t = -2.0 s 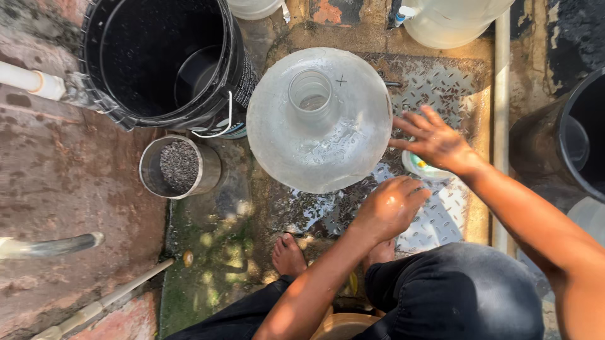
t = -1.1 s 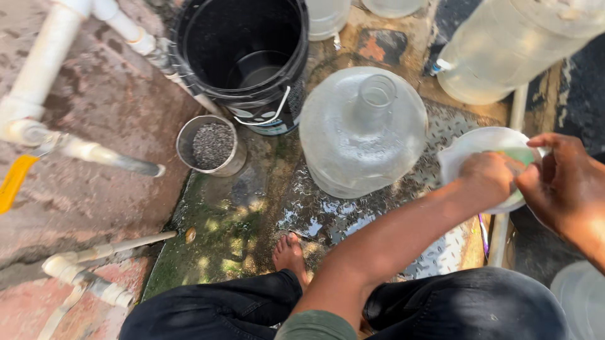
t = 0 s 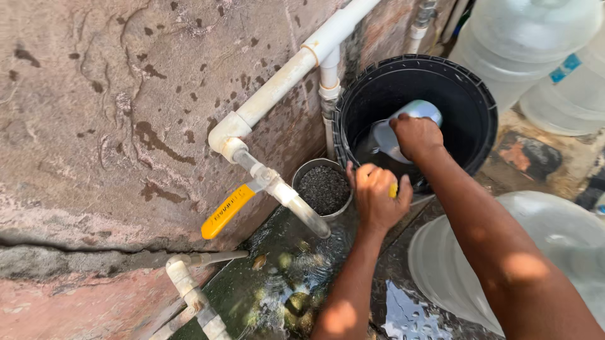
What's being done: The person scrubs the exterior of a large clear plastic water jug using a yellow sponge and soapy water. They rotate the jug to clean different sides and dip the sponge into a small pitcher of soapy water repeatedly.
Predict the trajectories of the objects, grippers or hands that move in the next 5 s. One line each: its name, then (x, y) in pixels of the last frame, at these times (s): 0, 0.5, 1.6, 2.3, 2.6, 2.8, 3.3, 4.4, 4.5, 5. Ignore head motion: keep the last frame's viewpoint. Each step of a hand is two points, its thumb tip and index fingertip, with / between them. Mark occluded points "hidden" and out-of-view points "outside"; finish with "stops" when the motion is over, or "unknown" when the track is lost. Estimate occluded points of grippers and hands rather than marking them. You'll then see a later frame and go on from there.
large clear plastic water jug: (510, 260) (510, 260) (510, 260) (510, 260) (510, 260) (510, 260) (511, 280) (404, 292) (405, 291) (407, 308)
small white plastic pitcher: (405, 130) (396, 160) outside outside outside stops
yellow sponge: (393, 190) (391, 213) (412, 215) outside outside outside outside (498, 296) (546, 328) (518, 320)
black bucket with white handle: (416, 127) (423, 127) (434, 145) stops
left hand: (406, 181)/(392, 188) (396, 195)/(384, 207) (419, 214)/(424, 210) outside outside outside outside (389, 277)/(375, 249) (384, 273)/(371, 248) (386, 283)/(374, 260)
right hand: (405, 140)/(394, 127) (388, 162)/(387, 157) outside outside outside outside outside (534, 313)/(510, 293) (562, 324)/(556, 295) (545, 327)/(543, 311)

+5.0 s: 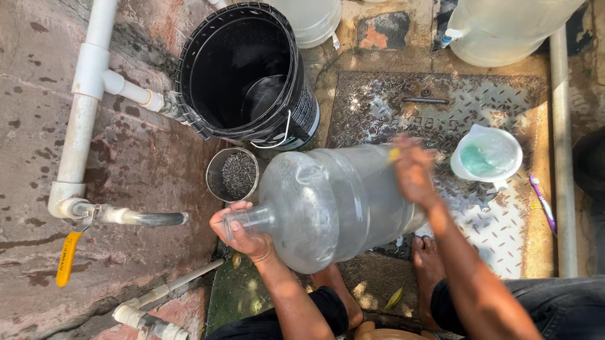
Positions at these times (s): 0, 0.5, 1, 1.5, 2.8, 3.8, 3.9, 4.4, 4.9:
large clear plastic water jug: (336, 203) (359, 185) (362, 171) (364, 165) (367, 169) (347, 174) (349, 171) (353, 158) (343, 166)
yellow sponge: (394, 154) (374, 159) (352, 168) (342, 158) (303, 175) (348, 157) (353, 156) hidden hidden
left hand: (232, 220)/(226, 209) (269, 200)/(250, 195) (279, 203)/(280, 210) (276, 208)/(277, 211) (316, 169)/(290, 164) (372, 160)/(354, 132) (355, 157)/(337, 136) (401, 159)/(370, 133) (370, 144)/(339, 130)
right hand: (392, 150)/(391, 139) (384, 160)/(376, 136) (359, 171)/(359, 144) (345, 165)/(350, 139) (415, 128)/(439, 123) (347, 153)/(351, 139) (370, 139)/(395, 115) (413, 154)/(431, 143) (410, 173)/(425, 152)

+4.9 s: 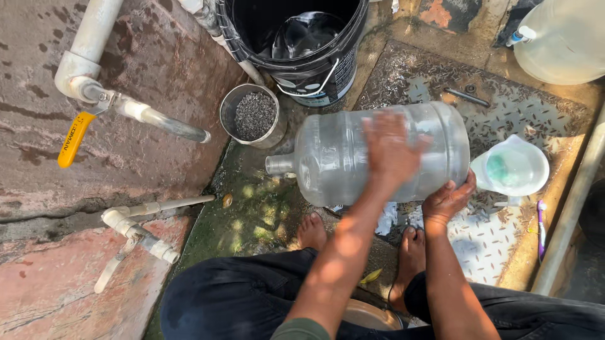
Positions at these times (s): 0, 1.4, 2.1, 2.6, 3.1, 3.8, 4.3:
large clear plastic water jug: (378, 154) (384, 167) (385, 153) (386, 152) (391, 153) (385, 159) (385, 164)
left hand: (424, 140)/(396, 115) (390, 151)/(373, 128) (429, 168)/(415, 134) (459, 165)/(445, 127) (347, 131)/(323, 119) (381, 152)/(362, 123) (347, 135)/(324, 120)
right hand: (451, 183)/(469, 170) (440, 145)/(472, 149) (457, 203)/(456, 196) (449, 175)/(475, 172) (516, 183)/(520, 178) (390, 147)/(394, 129) (468, 143)/(479, 146)

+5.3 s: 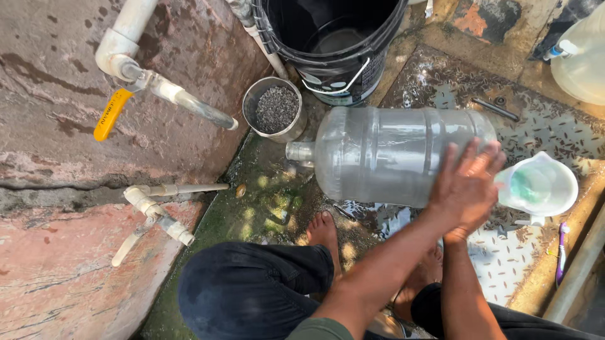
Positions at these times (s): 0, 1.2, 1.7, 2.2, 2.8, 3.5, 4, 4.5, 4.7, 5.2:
large clear plastic water jug: (402, 157) (396, 163) (399, 164) (400, 161) (403, 159) (405, 156) (412, 160) (413, 155) (412, 146) (413, 153)
yellow sponge: hidden hidden (411, 164) (363, 131) (450, 158) (507, 170) (544, 178) (522, 138) (397, 140) (391, 144)
left hand: (496, 185)/(490, 153) (493, 165)/(486, 131) (423, 161)/(416, 138) (372, 133)/(360, 116) (452, 174)/(451, 131) (412, 160)/(393, 129) (404, 153)/(396, 131) (407, 159)/(398, 137) (399, 162)/(392, 139) (299, 166)/(294, 166)
right hand: (462, 186)/(490, 184) (478, 200)/(488, 190) (571, 149)/(551, 149) (458, 137)/(497, 142) (474, 181)/(513, 181) (442, 142)/(460, 118) (543, 177)/(546, 167) (528, 142)/(544, 128) (402, 148)/(404, 126) (371, 162)/(395, 131)

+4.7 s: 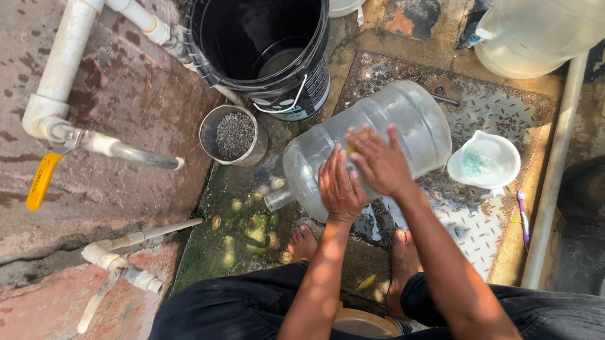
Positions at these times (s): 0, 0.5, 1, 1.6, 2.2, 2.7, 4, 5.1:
large clear plastic water jug: (365, 151) (374, 153) (361, 165) (412, 154) (428, 138) (431, 140) (358, 183) (480, 167)
yellow sponge: (354, 145) (346, 152) (373, 123) (424, 82) (476, 163) (415, 180) (347, 142) (505, 119)
left hand: (356, 168)/(345, 148) (267, 185)/(263, 186) (267, 170)/(257, 173) (462, 146)/(468, 140) (454, 116)/(440, 84) (457, 113)/(433, 81) (252, 177)/(237, 160) (468, 196)/(478, 162)
right hand: (359, 153)/(357, 131) (331, 173)/(348, 138) (383, 143)/(382, 117) (424, 104)/(419, 77) (497, 149)/(495, 148) (381, 210)/(390, 178) (355, 206)/(353, 167) (507, 140)/(508, 125)

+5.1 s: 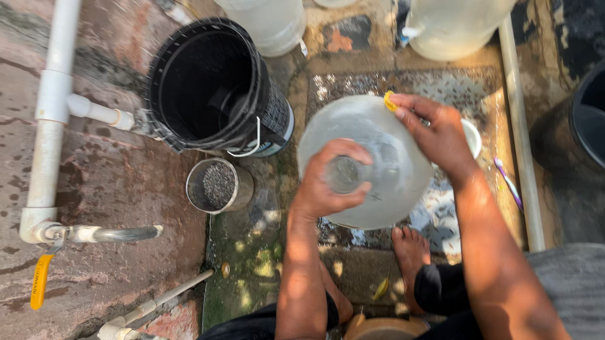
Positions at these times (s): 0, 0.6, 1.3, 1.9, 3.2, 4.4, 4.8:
large clear plastic water jug: (364, 162) (301, 183) (303, 186) (296, 180) (295, 166) (301, 193) (304, 193)
yellow sponge: (390, 101) (408, 134) (337, 146) (421, 118) (341, 156) hidden (325, 150)
left hand: (367, 190)/(359, 160) (224, 210)/(196, 200) (212, 214)/(197, 208) (229, 195)/(203, 182) (309, 144)/(283, 130) (295, 200)/(265, 181) (271, 218)/(235, 199)
right hand: (399, 118)/(396, 105) (414, 118)/(413, 118) (326, 177)/(337, 147) (418, 126)/(421, 123) (344, 153)/(340, 127) (307, 242)/(305, 201) (319, 141)/(311, 116)

